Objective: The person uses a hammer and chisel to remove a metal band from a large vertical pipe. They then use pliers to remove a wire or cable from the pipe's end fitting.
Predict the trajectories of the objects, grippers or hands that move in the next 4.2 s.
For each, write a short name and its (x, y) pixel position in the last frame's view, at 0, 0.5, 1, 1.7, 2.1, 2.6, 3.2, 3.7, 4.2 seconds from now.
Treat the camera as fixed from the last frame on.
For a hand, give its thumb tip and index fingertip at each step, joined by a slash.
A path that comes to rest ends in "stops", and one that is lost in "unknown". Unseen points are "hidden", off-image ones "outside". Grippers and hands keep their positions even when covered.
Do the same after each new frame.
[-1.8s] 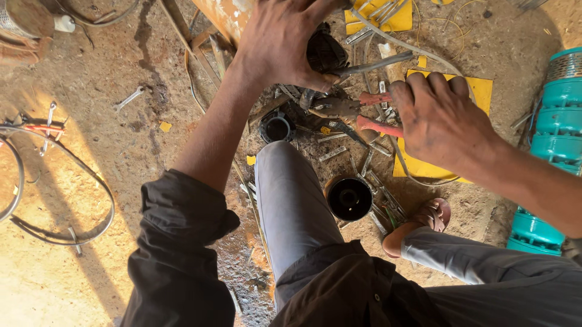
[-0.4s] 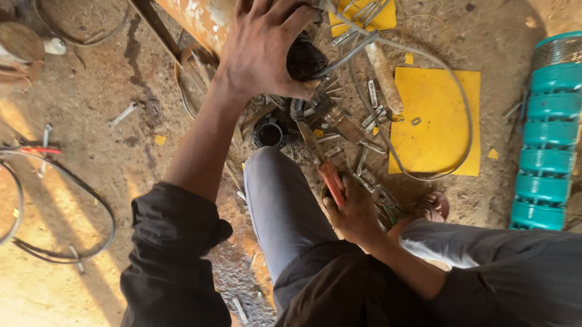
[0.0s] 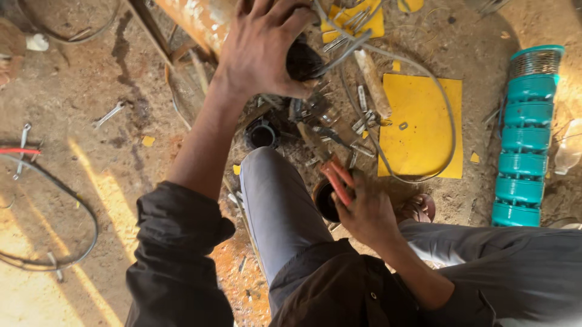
red-handled pliers: (327, 164) (311, 171) (331, 192) (305, 170) (301, 161) (295, 144) (300, 143) (298, 145) (298, 148)
left hand: (304, 88)/(309, 18) (306, 91)/(312, 13) (303, 89)/(305, 17) (311, 90)/(308, 35) (304, 102)/(309, 33) (301, 96)/(305, 35) (304, 95)/(304, 38) stops
right hand: (334, 195)/(348, 172) (319, 187)/(321, 186) (328, 220)/(318, 195) (287, 187)/(291, 176) (277, 175)/(289, 175) (277, 149)/(285, 141) (279, 155)/(290, 145) (282, 152)/(292, 144) (282, 146)/(292, 142)

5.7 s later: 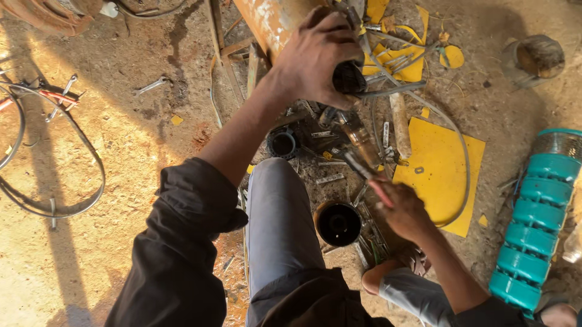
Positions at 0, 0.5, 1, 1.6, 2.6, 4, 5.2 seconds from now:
red-handled pliers: (371, 179) (347, 162) (343, 163) (369, 186) (308, 144) hidden (329, 153)
left hand: (343, 103)/(355, 58) (339, 100)/(351, 54) (342, 101)/(350, 54) (334, 99)/(343, 62) (336, 109)/(337, 75) (335, 112)/(338, 78) (328, 112)/(335, 79)
right hand: (381, 205)/(377, 181) (341, 192)/(341, 167) (349, 187)/(346, 191) (363, 202)/(368, 192) (300, 133)/(315, 126) (309, 148)/(319, 134) (321, 174)/(326, 162)

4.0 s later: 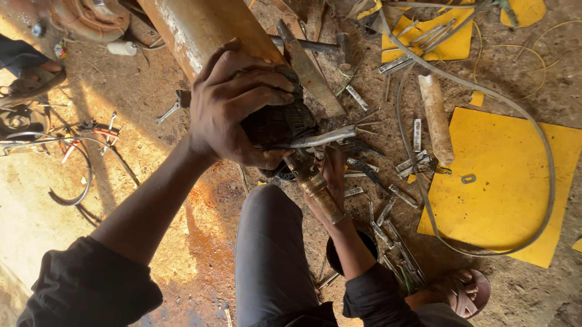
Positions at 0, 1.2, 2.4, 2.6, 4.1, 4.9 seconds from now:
red-handled pliers: hidden (323, 176) (352, 183) hidden (325, 168) (328, 163)
left hand: (284, 146)/(282, 102) (278, 146)/(277, 104) (274, 145)/(269, 97) (277, 150)/(272, 102) (283, 154)/(278, 102) (285, 155)/(282, 102)
right hand: (303, 168)/(311, 152) (313, 201)/(320, 186) (346, 215)/(351, 201) (314, 198)/(321, 183) (313, 195)/(313, 180) (309, 172)/(327, 166)

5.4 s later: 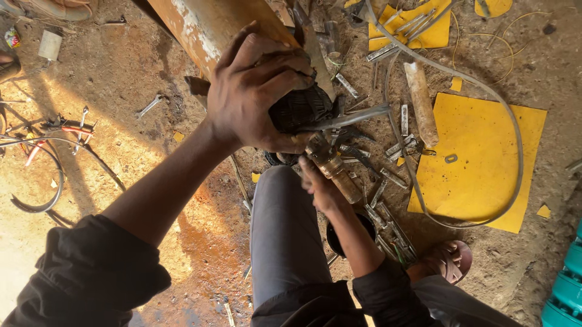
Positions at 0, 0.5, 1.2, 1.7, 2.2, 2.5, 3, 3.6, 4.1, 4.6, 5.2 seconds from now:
red-handled pliers: hidden hidden (482, 168) (390, 161) (374, 151) (377, 153) (384, 128) (377, 139) (384, 148) (383, 143) (362, 169)
left hand: (310, 135)/(305, 84) (302, 130)/(303, 85) (302, 130)/(296, 87) (305, 129)/(299, 88) (304, 126)/(301, 85) (306, 126)/(302, 85) (307, 130)/(303, 83) (303, 121)/(299, 83) (303, 127)/(302, 85) stops
right hand: (304, 161)/(308, 174) (307, 173)/(313, 174) (443, 196)/(453, 186) (388, 190)/(388, 155) (382, 182)/(375, 158) (378, 184)/(379, 153) (385, 158)/(385, 125) (372, 166)/(370, 159) (379, 173)/(380, 153) (384, 169)/(374, 149) (366, 195)/(367, 189)

